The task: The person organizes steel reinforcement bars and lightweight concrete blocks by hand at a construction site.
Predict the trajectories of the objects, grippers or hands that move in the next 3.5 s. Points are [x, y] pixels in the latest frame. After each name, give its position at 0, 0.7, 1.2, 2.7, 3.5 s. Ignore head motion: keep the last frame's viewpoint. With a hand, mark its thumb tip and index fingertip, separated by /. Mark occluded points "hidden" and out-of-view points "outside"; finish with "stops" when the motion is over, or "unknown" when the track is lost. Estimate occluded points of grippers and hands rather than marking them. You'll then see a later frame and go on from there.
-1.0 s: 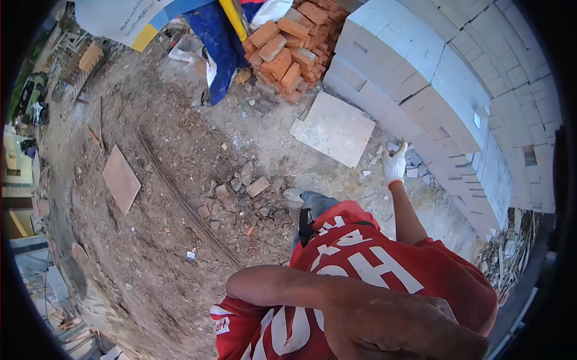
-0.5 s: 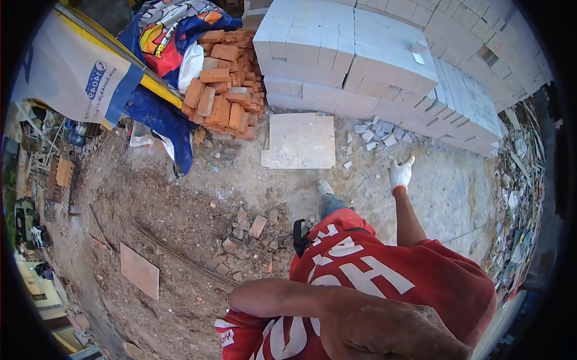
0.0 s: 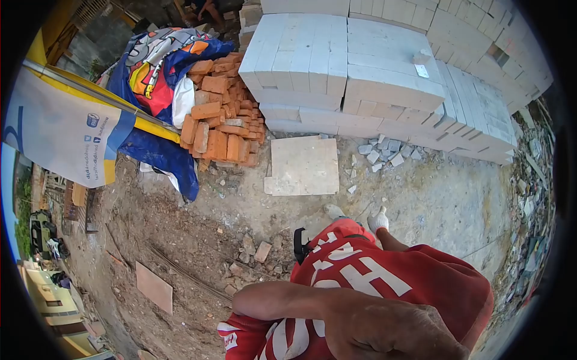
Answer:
right hand: [371, 217]/[385, 206] [391, 194]/[402, 188] [381, 181]/[388, 175] [317, 196]/[317, 195] [264, 234]/[269, 228]

